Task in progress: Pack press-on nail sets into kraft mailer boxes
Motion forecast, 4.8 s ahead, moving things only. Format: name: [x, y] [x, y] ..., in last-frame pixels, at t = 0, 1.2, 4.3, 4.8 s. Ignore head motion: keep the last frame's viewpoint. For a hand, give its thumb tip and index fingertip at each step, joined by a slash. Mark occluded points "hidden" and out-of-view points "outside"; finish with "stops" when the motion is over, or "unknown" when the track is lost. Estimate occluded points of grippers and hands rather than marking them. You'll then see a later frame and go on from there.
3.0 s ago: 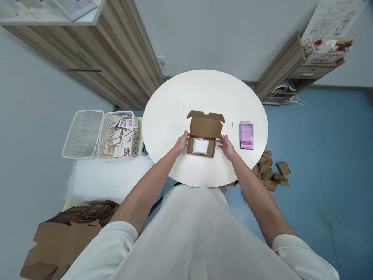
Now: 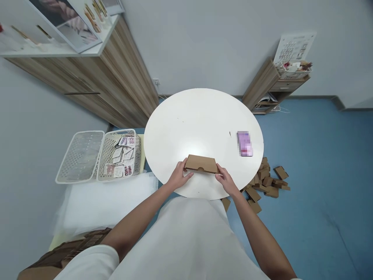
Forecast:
kraft mailer box: [201, 164] [203, 160] [284, 185] [277, 181]
left hand: [192, 173]/[187, 158] [191, 160]/[191, 152] [273, 180]/[267, 172] [247, 186]/[244, 177]
right hand: [216, 174]/[216, 163] [218, 160]/[215, 159] [292, 201]/[296, 196] [268, 195]/[268, 186]

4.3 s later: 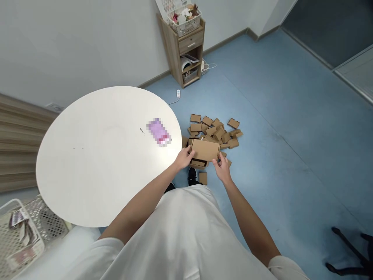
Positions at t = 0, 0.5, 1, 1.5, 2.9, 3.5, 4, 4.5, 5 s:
card of purple press-on nails: hidden hidden hidden hidden [25, 236] outside outside [79, 227] [104, 198]
left hand: [194, 152]/[191, 146] [171, 174]/[170, 166] [96, 235]/[96, 223] outside [15, 239]/[28, 234] outside outside/[22, 275] [77, 231]/[85, 224] [92, 210]/[104, 205]
right hand: [214, 160]/[220, 151] [194, 169]/[195, 159] [121, 213]/[119, 204] [73, 257]/[70, 258] [22, 236]/[26, 229] outside/[7, 250] outside/[20, 273] [71, 230]/[72, 221] [103, 191]/[105, 186]

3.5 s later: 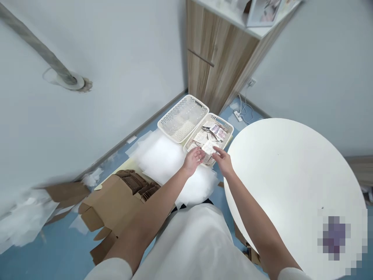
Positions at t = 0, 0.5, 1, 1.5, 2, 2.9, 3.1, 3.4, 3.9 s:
card of purple press-on nails: [208, 149] [229, 199] [283, 236] [319, 256] [307, 242] [282, 220] [279, 219] [273, 216] [263, 207]
left hand: [196, 148]/[201, 148] [225, 194]/[225, 189] [278, 235]/[273, 229] [317, 260]/[305, 253] [304, 245]/[292, 235] [274, 225]/[275, 210] [273, 224]/[274, 210] [266, 220]/[269, 207] [254, 210]/[260, 200]
right hand: [213, 154]/[213, 148] [237, 202]/[237, 197] [294, 244]/[287, 229] [333, 261]/[319, 243] [306, 263]/[314, 237] [280, 231]/[287, 216] [277, 229]/[286, 215] [272, 227]/[282, 213] [262, 218]/[270, 205]

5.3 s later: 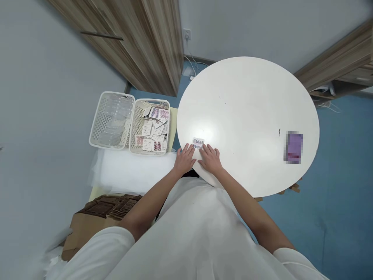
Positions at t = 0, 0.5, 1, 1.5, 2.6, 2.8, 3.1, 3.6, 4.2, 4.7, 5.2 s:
clear hinged plastic case: hidden hidden hidden hidden hidden hidden hidden [108, 121] [154, 193] [206, 196] [258, 187]
left hand: [195, 159]/[195, 149] [195, 158]/[195, 148] [196, 170]/[195, 159] [179, 195]/[178, 184] [118, 138]/[117, 134] [122, 125]/[117, 117] [125, 124]/[122, 113] [112, 130]/[96, 121] [146, 201]/[149, 186] [202, 199]/[201, 182] [262, 179]/[255, 166]
right hand: [199, 160]/[200, 150] [200, 160]/[200, 149] [206, 168]/[203, 157] [199, 181]/[192, 176] [129, 125]/[128, 117] [128, 119]/[128, 113] [131, 118]/[132, 117] [115, 118]/[116, 115] [152, 186]/[154, 178] [216, 194]/[216, 184] [270, 185]/[270, 180]

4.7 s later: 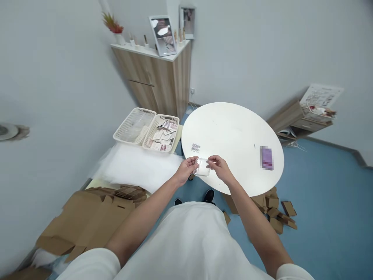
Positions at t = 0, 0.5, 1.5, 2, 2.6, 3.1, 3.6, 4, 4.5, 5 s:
clear hinged plastic case: [202, 166] [237, 168] [241, 163] [242, 164] [242, 162] [235, 161] [231, 164] [231, 165] [232, 158] [231, 156]
left hand: [199, 164]/[199, 159] [240, 159]/[236, 155] [242, 157]/[240, 158] [243, 172]/[240, 155] [238, 167]/[235, 155] [232, 172]/[229, 163] [226, 174]/[223, 166] [226, 176]/[221, 169] [228, 169]/[224, 164] [226, 170]/[222, 164]
right hand: [209, 162]/[209, 160] [245, 163]/[246, 164] [244, 174]/[243, 164] [246, 174]/[246, 165] [251, 166]/[250, 160] [248, 160]/[240, 159] [237, 171]/[234, 170] [236, 176]/[234, 172] [238, 169]/[234, 165] [237, 170]/[236, 165]

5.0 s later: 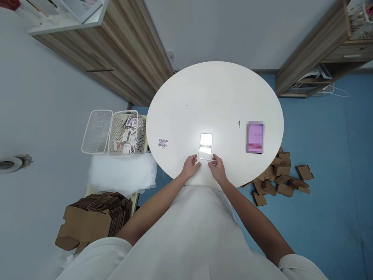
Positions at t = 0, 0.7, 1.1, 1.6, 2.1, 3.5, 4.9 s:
card of purple press-on nails: [163, 143] [163, 144] [166, 145] [170, 148] [199, 156] [205, 157] [180, 175]
clear hinged plastic case: [205, 147] [205, 147] [205, 147] [205, 147] [205, 147] [205, 149] [181, 170]
left hand: [200, 164]/[197, 156] [162, 150]/[161, 138] [163, 149]/[164, 139] [167, 154]/[168, 141] [195, 162]/[197, 149] [199, 159]/[200, 154] [174, 173]/[180, 167]
right hand: [211, 163]/[214, 155] [170, 152]/[171, 142] [171, 150]/[173, 139] [175, 155]/[177, 142] [203, 163]/[206, 150] [210, 159]/[213, 151] [192, 169]/[190, 162]

